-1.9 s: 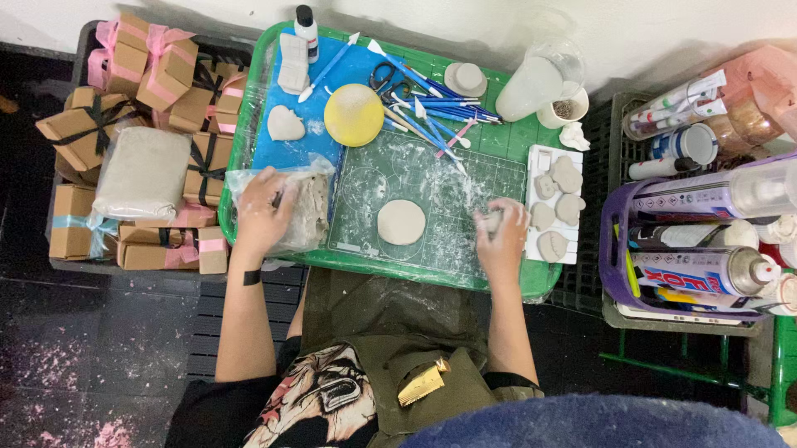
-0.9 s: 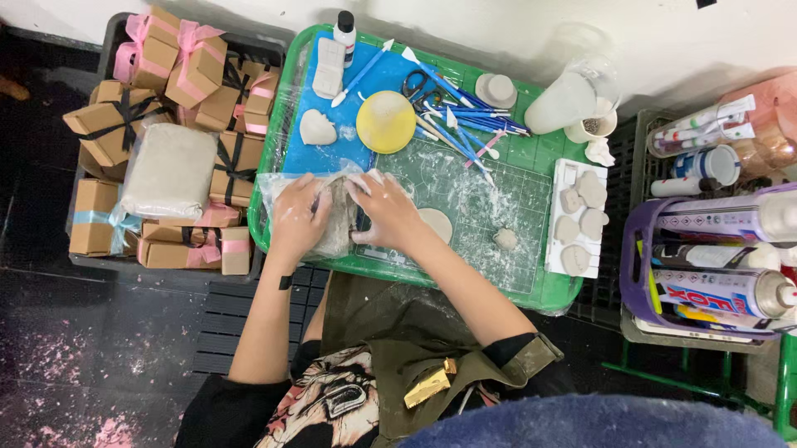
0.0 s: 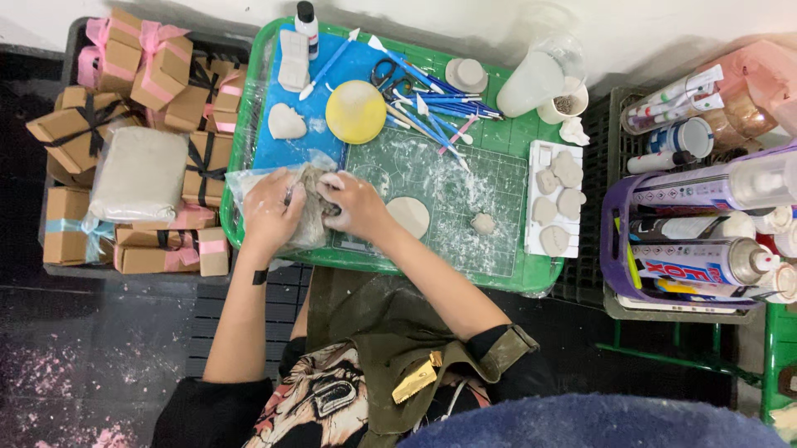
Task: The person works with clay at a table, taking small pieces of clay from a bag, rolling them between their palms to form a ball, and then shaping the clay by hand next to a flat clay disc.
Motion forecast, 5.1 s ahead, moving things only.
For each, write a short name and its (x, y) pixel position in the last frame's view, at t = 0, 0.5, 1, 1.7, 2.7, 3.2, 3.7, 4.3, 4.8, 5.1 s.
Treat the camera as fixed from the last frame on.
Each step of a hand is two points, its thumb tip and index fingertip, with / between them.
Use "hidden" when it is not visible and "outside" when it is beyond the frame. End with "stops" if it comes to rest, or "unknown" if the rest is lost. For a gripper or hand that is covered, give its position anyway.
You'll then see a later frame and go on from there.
small lump of grey clay: (482, 223) (482, 223) (482, 223) (482, 223) (475, 224) (505, 241) (488, 239) (455, 216) (507, 225) (498, 240)
left hand: (302, 189)/(297, 175) (295, 189)/(287, 173) (296, 186)/(287, 176) (301, 189)/(292, 173) (265, 190)/(263, 183) (399, 228)/(394, 214) (463, 232)/(473, 224) (447, 179)/(438, 219) (474, 231)/(493, 214) (451, 215)/(464, 207)
right hand: (326, 217)/(319, 188) (330, 213)/(321, 187) (331, 212)/(329, 194) (329, 212)/(331, 189) (479, 220)/(479, 193) (527, 227)/(511, 225) (540, 237)/(508, 233) (542, 250)/(510, 236) (531, 218)/(523, 210) (544, 219)/(512, 248)

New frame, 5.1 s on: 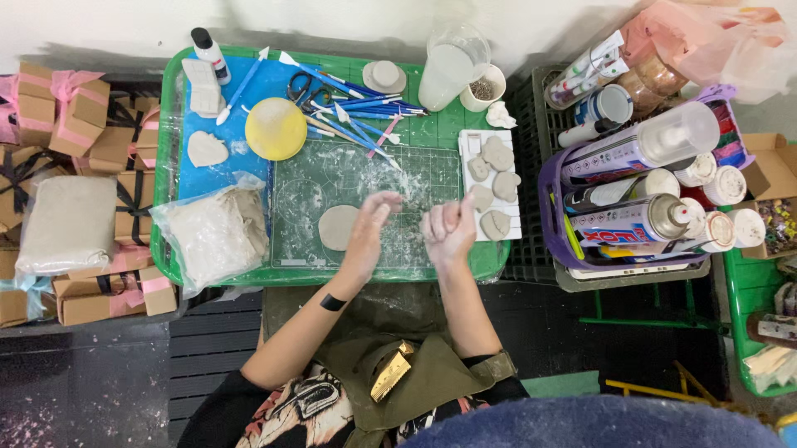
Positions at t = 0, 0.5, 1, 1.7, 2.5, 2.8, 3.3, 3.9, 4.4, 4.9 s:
small lump of grey clay: (443, 221) (411, 215) (414, 215) (405, 203) (404, 197) (495, 40) (474, 25) (498, 39) (509, 45) (503, 37)
left hand: (384, 205)/(397, 195) (404, 226)/(401, 199) (404, 221)/(404, 204) (384, 209)/(395, 201) (360, 212)/(362, 185) (332, 206)/(339, 189) (332, 174)/(341, 161) (364, 163)/(374, 149) stops
right hand: (479, 193)/(456, 227) (413, 230)/(412, 194) (411, 216)/(410, 208) (429, 210)/(423, 185) (418, 193)/(421, 175) (497, 37)/(512, 13) (478, 28)/(489, 3) (516, 46)/(514, 38) (506, 41)/(515, 23) (506, 21)/(518, 9)

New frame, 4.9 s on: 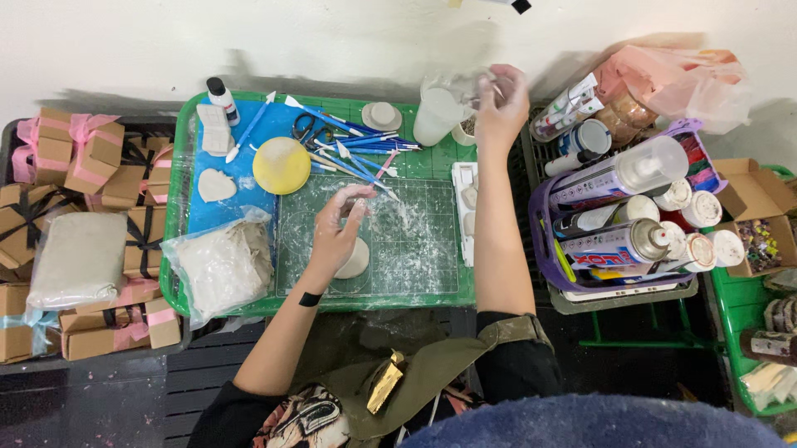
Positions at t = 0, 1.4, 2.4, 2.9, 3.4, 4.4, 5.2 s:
small lump of grey clay: (483, 87) (412, 243) (429, 254) (427, 248) (430, 246) (423, 233) (418, 238)
left hand: (362, 206)/(369, 191) (405, 244)/(407, 235) (415, 252)/(424, 239) (423, 255)/(419, 245) (412, 248)/(413, 240) (420, 239)/(418, 224) (407, 248)/(415, 219)
right hand: (484, 75)/(495, 65) (423, 244)/(420, 238) (426, 256)/(425, 239) (430, 246)/(426, 239) (450, 231)/(420, 223) (428, 236)/(428, 222) (433, 245)/(425, 227)

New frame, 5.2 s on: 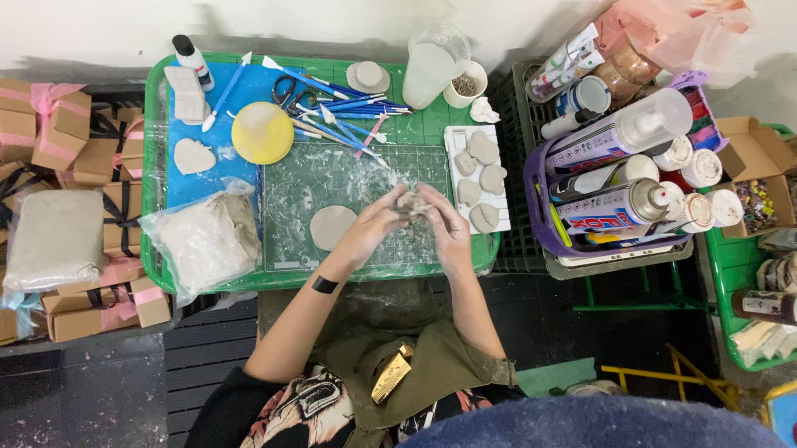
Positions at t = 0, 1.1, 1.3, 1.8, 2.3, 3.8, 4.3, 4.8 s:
small lump of grey clay: (412, 204) (415, 207) (403, 206) (410, 201) (408, 206) (430, 213) (411, 214) (423, 212)
left hand: (402, 214)/(409, 184) (403, 210)/(400, 198) (392, 208)/(392, 197) (407, 212)/(406, 181) (402, 206)/(404, 189) (399, 228)/(395, 204) (400, 216)/(400, 195) (401, 231)/(413, 206)
right hand: (428, 211)/(420, 193) (418, 207)/(419, 195) (421, 218)/(411, 194) (427, 205)/(405, 190) (409, 216)/(413, 200) (430, 213)/(428, 203) (417, 217)/(407, 197) (425, 207)/(421, 197)

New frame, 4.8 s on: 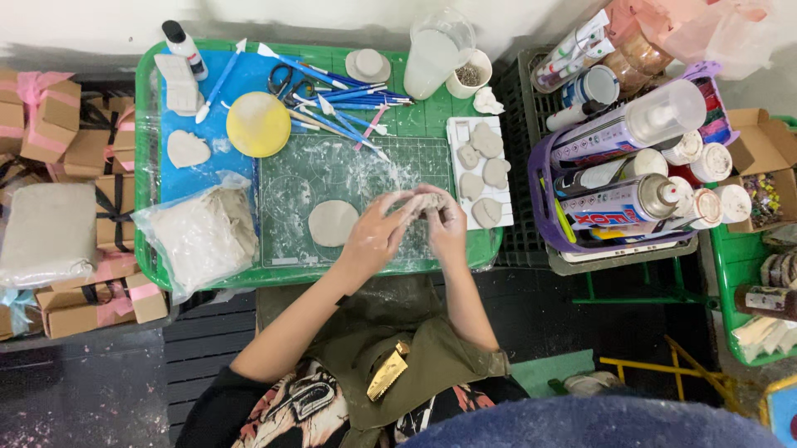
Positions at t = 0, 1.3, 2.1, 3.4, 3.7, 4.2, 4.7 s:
small lump of grey clay: (425, 203) (412, 221) (408, 224) (410, 224) (405, 226) stops
left hand: (402, 223)/(415, 197) (406, 233)/(403, 216) (401, 221)/(400, 208) (406, 245)/(400, 222) (387, 247)/(394, 231) (389, 241)/(378, 208) (388, 248)/(382, 212)
right hand: (427, 198)/(422, 187) (421, 225)/(420, 211) (407, 234)/(416, 230) (420, 241)/(407, 211) (415, 233)/(411, 215) (407, 231)/(406, 215) (397, 233)/(402, 211)

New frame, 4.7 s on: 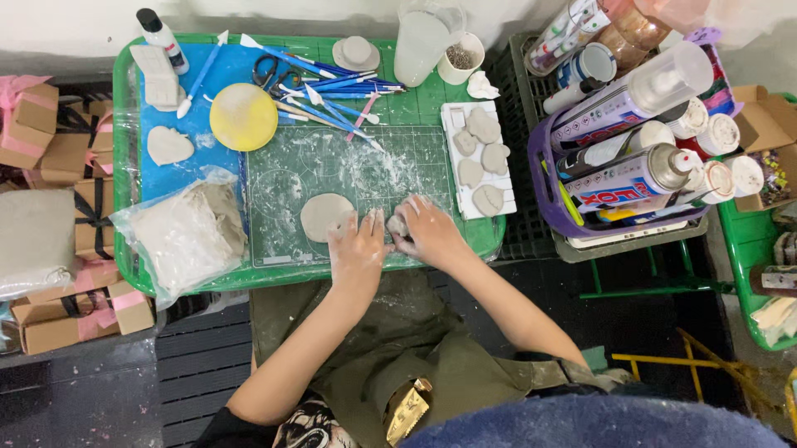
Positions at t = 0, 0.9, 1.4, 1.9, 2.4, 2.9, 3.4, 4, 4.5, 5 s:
small lump of grey clay: (398, 225) (424, 197) (394, 206) (430, 215) (420, 195) hidden hidden (411, 205) (407, 212) (392, 225)
left hand: (388, 250)/(380, 213) (392, 218)/(393, 195) (366, 162)/(383, 201) (399, 231)/(418, 200) (354, 230)/(366, 215) (456, 196)/(452, 155) (432, 194)/(429, 149) (400, 224)/(391, 201) (398, 227)/(391, 206) (354, 182)/(407, 193)
right hand: (396, 234)/(401, 211) (452, 165)/(431, 197) (487, 196)/(451, 190) (453, 182)/(433, 201) (421, 182)/(403, 196) (541, 159)/(526, 140) (500, 169)/(485, 163) (416, 218)/(424, 195) (414, 223)/(421, 203) (403, 239)/(440, 190)

